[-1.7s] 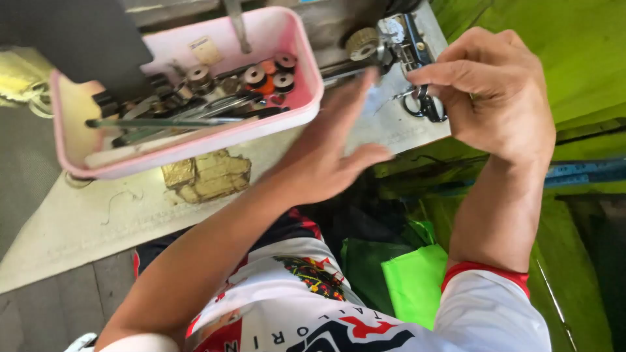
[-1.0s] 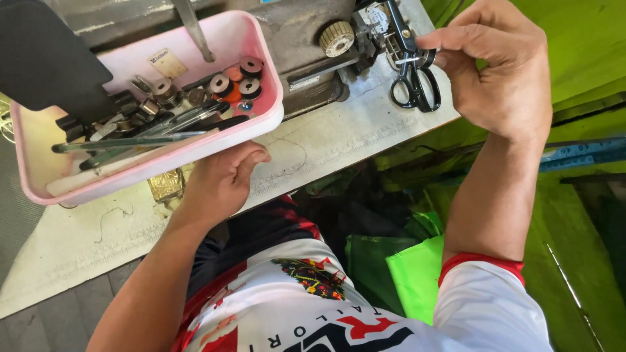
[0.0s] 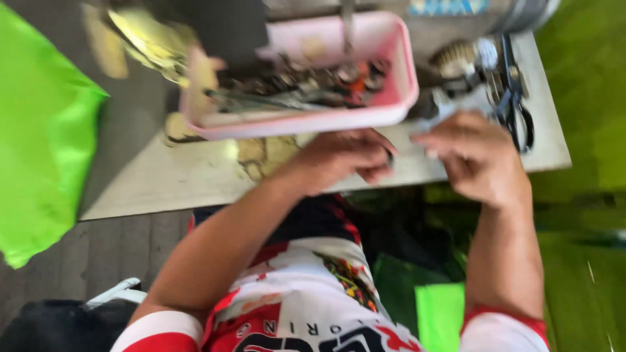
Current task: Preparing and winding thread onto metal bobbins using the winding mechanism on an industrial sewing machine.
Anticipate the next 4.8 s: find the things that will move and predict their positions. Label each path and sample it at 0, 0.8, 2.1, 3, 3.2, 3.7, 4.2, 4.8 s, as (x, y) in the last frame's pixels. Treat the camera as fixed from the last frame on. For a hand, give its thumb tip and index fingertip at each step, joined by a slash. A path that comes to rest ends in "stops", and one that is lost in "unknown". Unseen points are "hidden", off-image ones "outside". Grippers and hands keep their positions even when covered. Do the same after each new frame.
black tailor's scissors: (513, 98) (512, 104) (446, 203) (522, 107) (521, 108) (518, 109) (523, 113) (528, 115)
metal bobbin with black thread: (388, 156) (325, 136) (356, 137) hidden hidden hidden hidden hidden
thin metal rod tool: hidden (522, 123) (502, 262) (533, 129) (533, 129) (535, 132) (538, 131) (543, 132)
left hand: (385, 158)/(392, 155) (318, 134)/(319, 136) (344, 135)/(342, 133) (331, 83)/(319, 82) (351, 103)/(344, 97) (354, 86)/(341, 97) (365, 110)/(366, 109) (337, 78)/(324, 79)
right hand: (449, 146)/(418, 140) (494, 124)/(521, 127) (488, 248)/(496, 231) (512, 131)/(532, 133) (512, 134)/(532, 133) (510, 136)/(529, 140) (517, 141)/(532, 134) (521, 136)/(537, 135)

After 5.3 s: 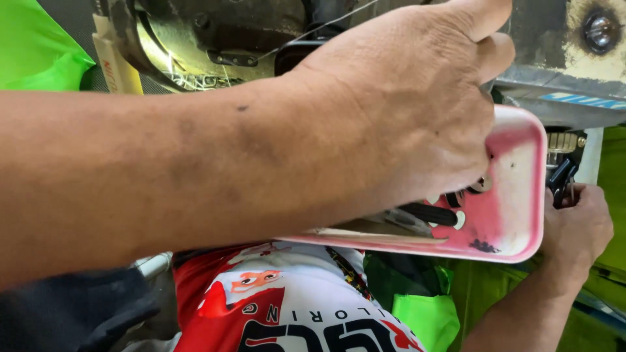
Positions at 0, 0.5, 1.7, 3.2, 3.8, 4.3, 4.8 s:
shiny metal bobbin: hidden hidden hidden (284, 255) (365, 261) (447, 233) hidden
thin metal rod tool: (572, 193) (569, 195) hidden (380, 201) hidden hidden hidden
left hand: (408, 180)/(391, 158) (409, 108)/(387, 111) (389, 138)/(391, 163) (286, 269)/(289, 249) (367, 273)/(376, 257) (440, 239)/(456, 236) (384, 161)/(398, 136)
right hand: (547, 192)/(567, 192) (540, 191)/(559, 200) (455, 197)/(474, 180) (373, 205)/(376, 195) (427, 194)/(434, 192) (448, 250)/(441, 241) outside

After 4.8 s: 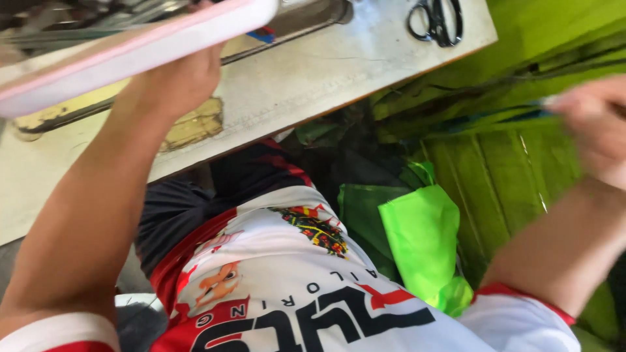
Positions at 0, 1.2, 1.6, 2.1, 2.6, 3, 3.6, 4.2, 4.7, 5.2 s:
shiny metal bobbin: hidden (365, 73) (339, 63) (348, 61) (334, 46) (323, 47) (340, 54) (338, 19) outside (304, 10)
thin metal rod tool: hidden hidden hidden hidden hidden hidden hidden (400, 123) (427, 0) outside
left hand: (225, 38)/outside (374, 92)/(370, 58) (345, 80)/(342, 46) (344, 65)/(350, 39) (339, 57)/(333, 21) (325, 57)/(324, 26) (347, 76)/(339, 40) (365, 104)/(362, 91) outside (300, 15)/outside
right hand: (580, 97)/(557, 105) (382, 37)/(383, 40) (341, 51)/(342, 65) (348, 34)/(342, 63) (340, 73)/(346, 91) (342, 69)/(344, 84) (383, 59)/(368, 71) (396, 134)/(395, 119) (398, 1)/outside outside

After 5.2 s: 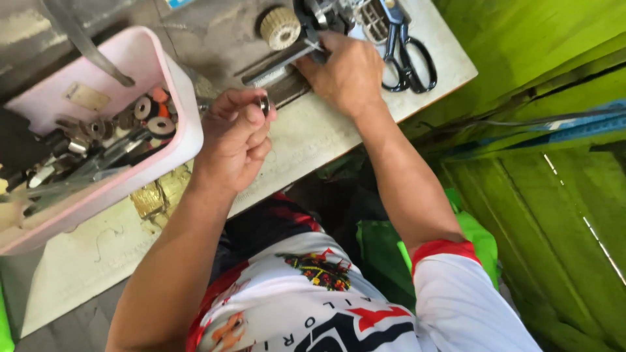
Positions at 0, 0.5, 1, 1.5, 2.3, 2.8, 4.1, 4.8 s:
shiny metal bobbin: (264, 106) (273, 107) (270, 107) (282, 98) (285, 98) (288, 98) (258, 106) (291, 100)
thin metal rod tool: (313, 45) (332, 44) (352, 44) (371, 43) (332, 38) (335, 65) hidden (357, 44)
left hand: (261, 111)/(258, 96) (273, 113)/(269, 100) (267, 113)/(262, 100) (280, 105)/(277, 91) (282, 103)/(281, 94) (284, 103)/(283, 91) (254, 105)/(255, 91) (283, 103)/(288, 91)
right hand: (299, 57)/(317, 55) (320, 14)/(336, 34) (325, 12)/(333, 32) (352, 54)/(364, 37) (342, 31)/(331, 28) (318, 60)/(335, 53) (383, 118)/(380, 127) (355, 43)/(357, 45)

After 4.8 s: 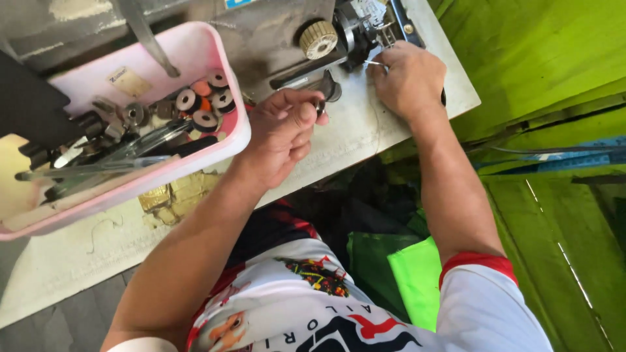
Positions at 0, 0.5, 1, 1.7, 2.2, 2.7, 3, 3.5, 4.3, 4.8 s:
shiny metal bobbin: (320, 108) (327, 89) (360, 63) (392, 34) (372, 14) (363, 4) (353, 12) (360, 2) stops
thin metal rod tool: (376, 64) (388, 140) hidden hidden (408, 15) (402, 20) stops
left hand: (314, 110)/(318, 99) (319, 88)/(325, 84) (349, 64)/(363, 60) (385, 38)/(388, 34) (358, 48)/(374, 43) (354, 79)/(368, 99) (353, 88)/(366, 105) (352, 87)/(366, 103) (358, 98)/(373, 113) (355, 105)/(370, 120)
right hand: (374, 62)/(375, 64) (384, 140)/(387, 94) (422, 98)/(406, 85) (409, 29)/(398, 34) outside/(380, 2) outside outside/(365, 5) outside outside outside

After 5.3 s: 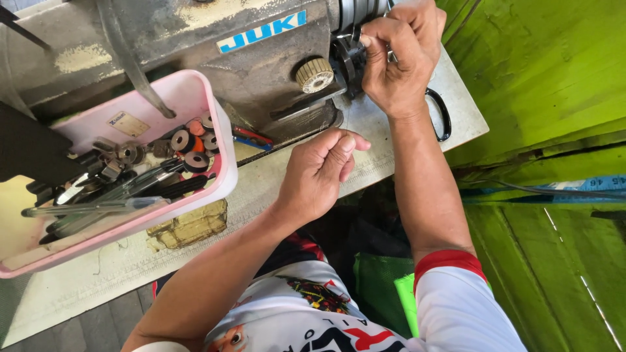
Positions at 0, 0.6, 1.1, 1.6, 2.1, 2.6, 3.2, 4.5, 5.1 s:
left hand: (349, 140)/(366, 150) (348, 141)/(366, 153) (349, 142)/(367, 152) (345, 137)/(367, 136) (355, 145)/(352, 114) (352, 148)/(356, 115) (345, 153)/(357, 103) (342, 146)/(351, 100) (347, 149)/(352, 102)

